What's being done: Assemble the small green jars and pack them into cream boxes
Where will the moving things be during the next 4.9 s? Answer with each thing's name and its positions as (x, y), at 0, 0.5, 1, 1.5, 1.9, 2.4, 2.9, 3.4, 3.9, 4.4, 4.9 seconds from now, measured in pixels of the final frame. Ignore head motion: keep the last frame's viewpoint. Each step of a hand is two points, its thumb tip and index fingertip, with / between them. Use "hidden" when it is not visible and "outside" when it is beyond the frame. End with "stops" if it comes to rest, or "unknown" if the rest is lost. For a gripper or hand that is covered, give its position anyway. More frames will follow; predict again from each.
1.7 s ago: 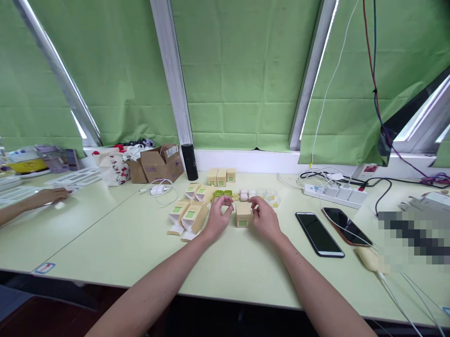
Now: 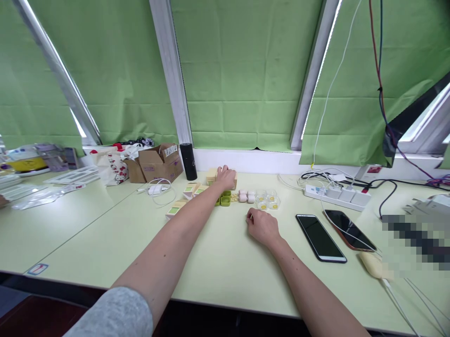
small green jar shell: (225, 200) (225, 200) (225, 200) (225, 200) (225, 200) (225, 200) (225, 200) (226, 201) (227, 209) (238, 208) (242, 204)
left hand: (232, 185)/(235, 180) (234, 192)/(237, 184) (236, 192)/(236, 186) (236, 190)/(235, 183) (237, 189)/(235, 182) (238, 196)/(238, 190) (220, 206)/(223, 205) (222, 210)/(224, 210) (221, 212)/(224, 214) (231, 215)/(236, 219) (234, 212)/(235, 199)
right hand: (252, 220)/(249, 220) (252, 220)/(249, 220) (252, 221)/(249, 221) (252, 221)/(249, 220) (251, 221)/(249, 221) (251, 221)/(249, 221) (251, 221)/(247, 217) (248, 220)/(246, 222) (248, 221)/(242, 213) (246, 219)/(243, 197) (248, 213)/(249, 191)

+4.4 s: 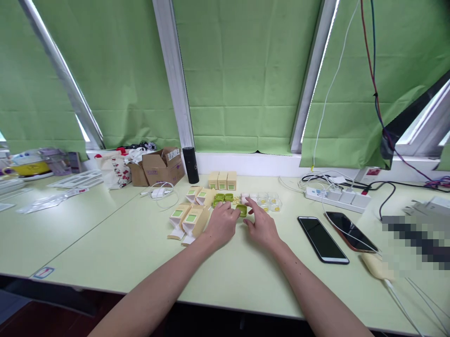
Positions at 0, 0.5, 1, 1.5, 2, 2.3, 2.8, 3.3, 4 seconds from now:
left hand: (234, 217)/(239, 221) (237, 214)/(238, 201) (237, 214)/(242, 202) (235, 212)/(240, 201) (238, 210)/(239, 202) (237, 208)/(237, 205) (237, 207)/(237, 208) (235, 209)/(238, 213) (239, 214)/(241, 201)
right hand: (248, 221)/(246, 199) (251, 215)/(252, 194) (249, 216)/(250, 196) (247, 214)/(250, 199) (246, 215)/(251, 197) (247, 216)/(248, 199) (245, 217)/(245, 203) (246, 213)/(246, 201) (249, 211)/(249, 199)

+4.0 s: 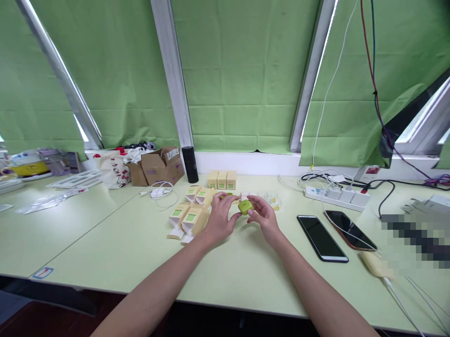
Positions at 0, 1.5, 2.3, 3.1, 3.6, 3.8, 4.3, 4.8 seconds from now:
small green jar shell: (245, 207) (228, 199) (230, 200) (231, 201) (233, 202) (235, 203) (238, 206) (239, 207)
thin pale yellow stick: hidden hidden hidden (242, 217) (249, 209) (247, 203) (251, 204) (250, 206)
left hand: (238, 213)/(240, 200) (230, 207)/(224, 195) (231, 208)/(225, 195) (232, 209)/(227, 197) (234, 211)/(230, 198) (235, 212)/(232, 199) (237, 214)/(236, 201) (239, 216)/(238, 202)
right hand: (248, 210)/(248, 198) (234, 217)/(232, 211) (236, 218)/(231, 215) (244, 216)/(244, 217) (250, 212)/(253, 208) (252, 208)/(254, 205) (257, 201)/(257, 203) (250, 207)/(253, 205)

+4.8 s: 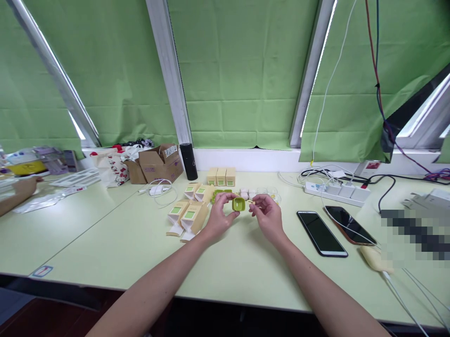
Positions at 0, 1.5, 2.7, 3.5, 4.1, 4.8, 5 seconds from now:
thin pale yellow stick: (250, 202) (245, 209) (245, 211) (242, 209) stops
left hand: (238, 212)/(237, 199) (242, 217)/(244, 204) (242, 219)/(245, 205) (243, 213)/(243, 199) (239, 207)/(239, 210) stops
right hand: (250, 204)/(253, 202) (250, 208)/(245, 210) (249, 209)/(245, 213) (249, 213)/(243, 197) stops

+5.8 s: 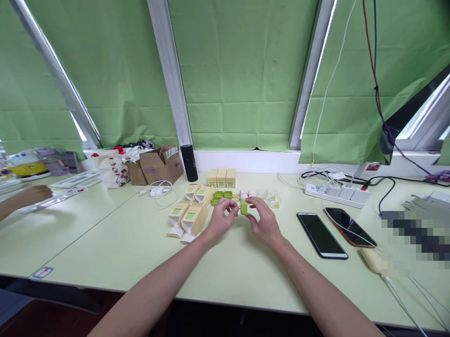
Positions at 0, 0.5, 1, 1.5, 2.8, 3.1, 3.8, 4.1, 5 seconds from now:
thin pale yellow stick: (238, 209) (238, 208) (238, 208) (239, 200) hidden hidden hidden hidden (243, 212)
left hand: (237, 208)/(237, 213) (237, 207)/(236, 213) (237, 207)/(235, 213) (239, 212)/(240, 197) (239, 213)/(242, 200) stops
right hand: (251, 214)/(245, 201) (251, 214)/(245, 201) (251, 213)/(245, 200) (252, 214)/(244, 198) (249, 214)/(239, 207) (249, 213)/(239, 207) (251, 213)/(239, 209) (250, 213)/(238, 208) (251, 208)/(248, 200)

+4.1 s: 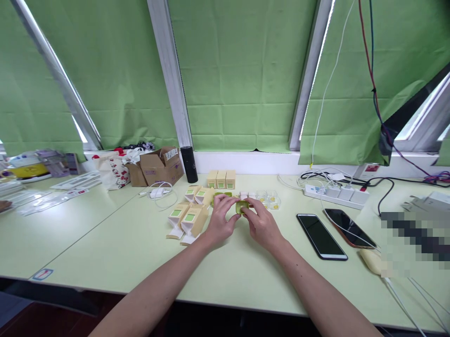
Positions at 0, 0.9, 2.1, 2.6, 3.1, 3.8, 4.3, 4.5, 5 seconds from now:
small green jar shell: (241, 207) (244, 205) (244, 208) (243, 209) (235, 203) (232, 200) (233, 201) (232, 200) (229, 198)
small white jar insert: (253, 196) (253, 196) (253, 196) (253, 196) (253, 196) (252, 198) (249, 198) (248, 198) (244, 199)
left hand: (239, 213)/(241, 201) (238, 209)/(240, 203) (238, 215)/(242, 199) (236, 213)/(247, 202) (234, 210)/(234, 198) (235, 209)/(228, 196) (236, 209)/(228, 196) (235, 208)/(227, 196) (232, 206)/(225, 194)
right hand: (250, 214)/(238, 209) (251, 209)/(248, 201) (247, 216)/(247, 203) (247, 217)/(245, 203) (249, 223)/(247, 214) (256, 206)/(252, 202) (253, 201)/(249, 200) (254, 202)/(249, 200) (247, 199)/(247, 199)

